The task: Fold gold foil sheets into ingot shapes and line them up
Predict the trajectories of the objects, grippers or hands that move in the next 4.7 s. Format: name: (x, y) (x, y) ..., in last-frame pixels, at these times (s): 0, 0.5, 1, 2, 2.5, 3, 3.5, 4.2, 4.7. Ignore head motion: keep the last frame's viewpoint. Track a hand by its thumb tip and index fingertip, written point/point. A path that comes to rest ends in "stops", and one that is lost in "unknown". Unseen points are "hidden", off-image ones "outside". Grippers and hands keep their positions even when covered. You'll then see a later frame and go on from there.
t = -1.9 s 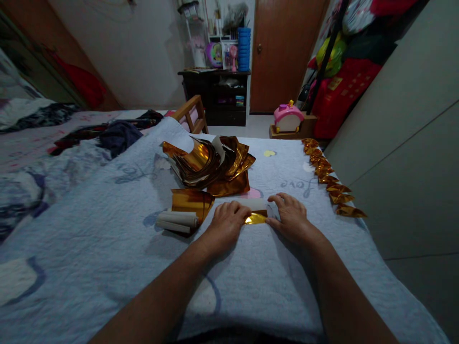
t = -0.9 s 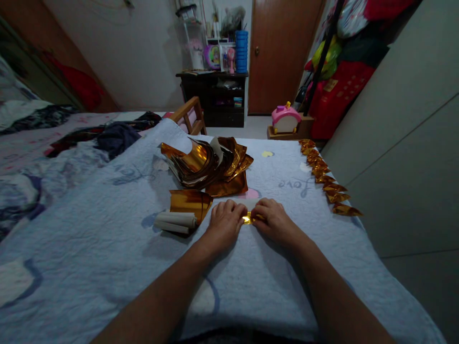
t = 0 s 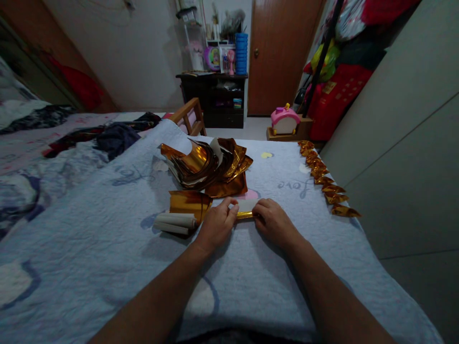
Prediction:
left hand: (237, 206)/(239, 206) (247, 207)/(246, 209) (243, 211)/(246, 206) (242, 228)/(249, 227) (248, 222)/(248, 226) (247, 224)/(247, 228) (247, 221)/(245, 226) (247, 220)/(246, 224) (246, 222)/(245, 222)
right hand: (257, 215)/(252, 219) (251, 217)/(248, 219) (246, 223)/(249, 224) (253, 226)/(246, 229) (253, 221)/(254, 229) (254, 224)/(256, 230) (255, 219)/(258, 226) (255, 221)/(257, 225) (255, 221)/(256, 222)

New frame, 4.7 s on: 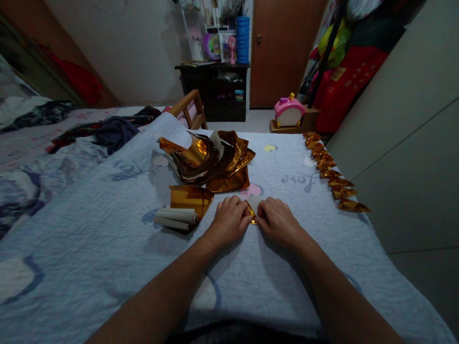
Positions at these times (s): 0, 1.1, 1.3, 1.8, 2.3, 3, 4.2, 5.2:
left hand: (249, 217)/(247, 217) (252, 214)/(247, 215) (250, 218)/(246, 217) (250, 220)/(245, 217) (250, 220)/(245, 218) (250, 218)/(245, 218) (248, 218)/(245, 218) (249, 217)/(248, 185)
right hand: (258, 216)/(259, 217) (255, 215)/(256, 208) (256, 216)/(256, 208) (256, 217)/(255, 210) (256, 216)/(253, 213) (253, 216)/(252, 211) (264, 221)/(248, 200) (253, 212)/(245, 193)

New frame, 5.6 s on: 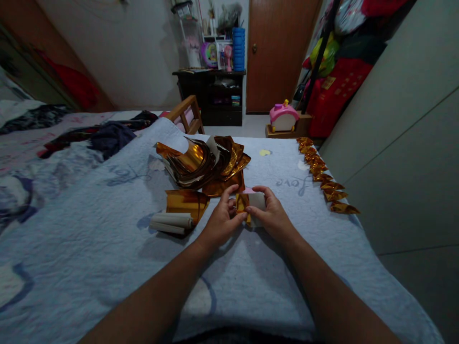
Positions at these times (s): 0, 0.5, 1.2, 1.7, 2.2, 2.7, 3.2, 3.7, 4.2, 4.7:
gold foil sheet with white backing: (250, 208) (251, 221) stops
left hand: (249, 212)/(239, 187) (249, 213)/(250, 203) (243, 215)/(243, 211) (244, 215)/(244, 215) (245, 215)/(246, 211) (247, 216)/(247, 216) stops
right hand: (247, 208)/(252, 192) (251, 206)/(248, 206) (254, 209)/(252, 211) (253, 213)/(249, 216) stops

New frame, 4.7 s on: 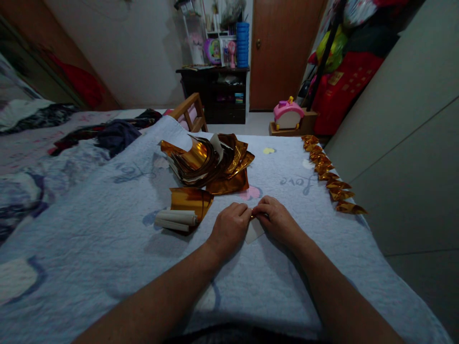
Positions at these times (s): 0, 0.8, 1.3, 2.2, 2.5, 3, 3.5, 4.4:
right hand: (257, 214)/(251, 216) (257, 213)/(250, 218) (261, 213)/(249, 218) (259, 212)/(252, 216) (259, 212)/(251, 216) (259, 212)/(252, 217) (258, 212)/(251, 215) (272, 217)/(258, 220)

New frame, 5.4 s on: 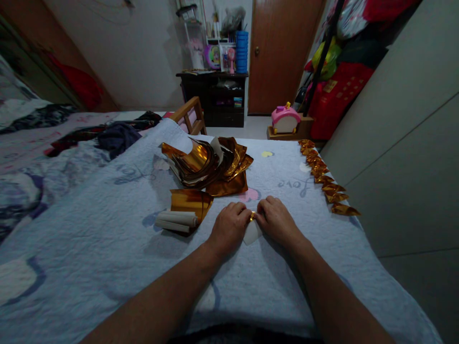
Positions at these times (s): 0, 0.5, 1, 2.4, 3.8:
gold foil sheet with white backing: (252, 224) (251, 225) (251, 227) (248, 224) (245, 213)
left hand: (250, 218)/(251, 218) (247, 216)/(250, 212) (248, 217)/(252, 210) (247, 206)/(245, 215) (243, 197)/(242, 203)
right hand: (257, 212)/(258, 214) (260, 214)/(257, 215) (255, 216)/(255, 218) (254, 214)/(259, 222) (256, 220)/(246, 208)

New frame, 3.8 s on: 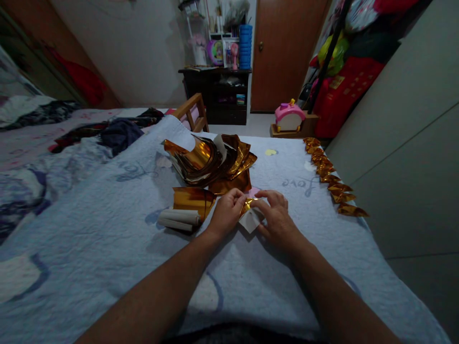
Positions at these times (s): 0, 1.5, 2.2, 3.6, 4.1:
left hand: (247, 196)/(245, 202) (243, 219)/(245, 220) (245, 221)/(244, 223) (245, 220)/(244, 223) (246, 225)/(245, 222)
right hand: (260, 220)/(249, 207) (253, 221)/(254, 227) (253, 220)/(254, 226) (253, 220)/(254, 225) (253, 220)/(252, 222)

